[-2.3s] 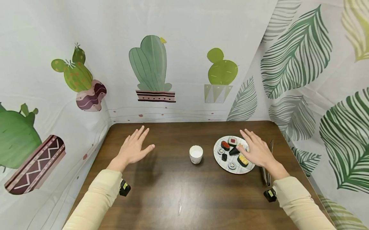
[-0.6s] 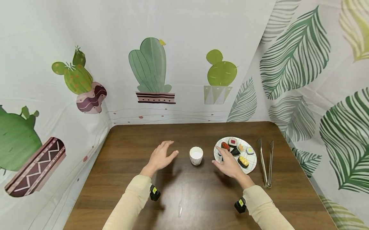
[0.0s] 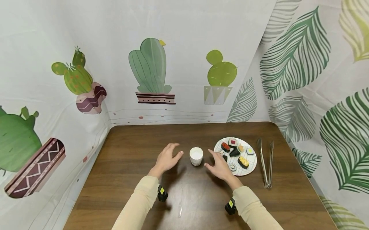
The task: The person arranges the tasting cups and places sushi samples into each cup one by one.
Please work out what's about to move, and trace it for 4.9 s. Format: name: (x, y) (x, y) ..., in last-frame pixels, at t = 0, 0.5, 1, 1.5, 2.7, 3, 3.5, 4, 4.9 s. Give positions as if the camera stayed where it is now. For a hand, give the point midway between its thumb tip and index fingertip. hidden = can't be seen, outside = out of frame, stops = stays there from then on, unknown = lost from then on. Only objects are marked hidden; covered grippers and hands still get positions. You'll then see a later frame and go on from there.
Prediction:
stack of white paper cups: (196, 157) (196, 157) (196, 157) (196, 157) (195, 162) (194, 164) (193, 164) (193, 167) (195, 167)
white paper cup: hidden hidden hidden hidden (193, 160) (193, 161) (192, 161) (190, 160) (167, 145)
left hand: (182, 148) (185, 148) (187, 147) (189, 148) (192, 154) (192, 156) (192, 155) (191, 153) (167, 139)
right hand: (208, 158) (204, 158) (200, 157) (199, 159) (196, 164) (195, 165) (195, 166) (194, 167) (196, 169)

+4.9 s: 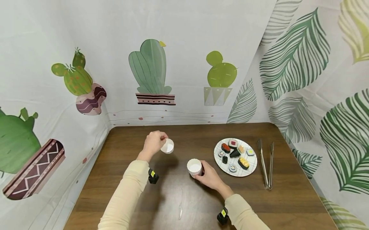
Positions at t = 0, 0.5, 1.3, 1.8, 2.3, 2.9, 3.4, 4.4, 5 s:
white paper cup: (167, 146) (158, 145) (148, 148) (145, 151) stops
left hand: (167, 140) (157, 139) (144, 144) (140, 149) (140, 151) (141, 151) (142, 144) (162, 135) (177, 137)

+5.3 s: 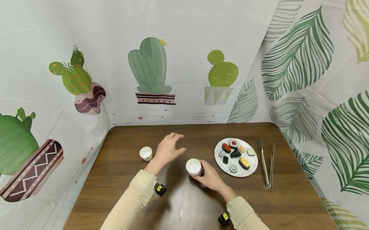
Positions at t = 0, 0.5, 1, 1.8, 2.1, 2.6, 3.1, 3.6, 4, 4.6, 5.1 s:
white paper cup: hidden hidden (195, 166) (194, 167) (193, 167) (193, 164) (189, 157) (180, 153) (176, 151) (171, 152) (168, 152)
left hand: (186, 143) (195, 154) (196, 161) (192, 160) (192, 160) (192, 155) (187, 150) (178, 146) (174, 144) (168, 146) (165, 147)

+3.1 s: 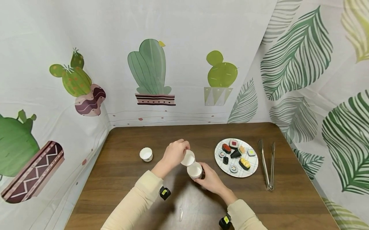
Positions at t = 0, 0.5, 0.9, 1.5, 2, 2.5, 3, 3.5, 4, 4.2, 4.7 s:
white paper cup: (188, 158) (180, 153) (176, 152) (170, 152) (168, 153) (165, 153) stops
left hand: (187, 150) (178, 146) (174, 145) (168, 147) (165, 148) (162, 148) (161, 149) (163, 146) (169, 143) (173, 143) (183, 144)

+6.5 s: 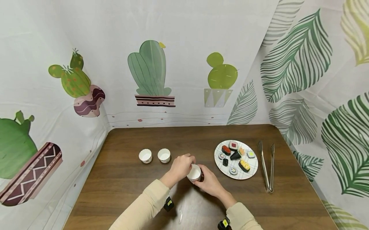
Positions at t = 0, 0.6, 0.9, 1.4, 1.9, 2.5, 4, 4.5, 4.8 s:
white paper cup: (194, 172) (194, 171) (194, 169) (193, 162) (189, 153) (186, 153) stops
left hand: (193, 165) (194, 163) (194, 160) (192, 153) (187, 146) (183, 146) (180, 149) (182, 143) (185, 140)
right hand: (196, 175) (196, 175) (196, 176) (197, 176) (198, 176) (201, 178) stops

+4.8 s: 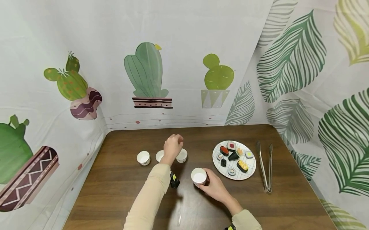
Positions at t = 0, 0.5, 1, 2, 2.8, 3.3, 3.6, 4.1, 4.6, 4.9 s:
stack of white paper cups: (199, 177) (200, 177) (200, 177) (202, 176) (202, 178) (204, 178) (205, 179) (207, 178) stops
white paper cup: hidden hidden hidden (202, 173) (201, 169) (202, 160) (202, 158) stops
left hand: (183, 141) (193, 144) (202, 152) (201, 168) (203, 160) (203, 152) (202, 150) stops
right hand: (201, 179) (202, 179) (202, 179) (203, 177) (204, 178) (206, 180) (207, 180) stops

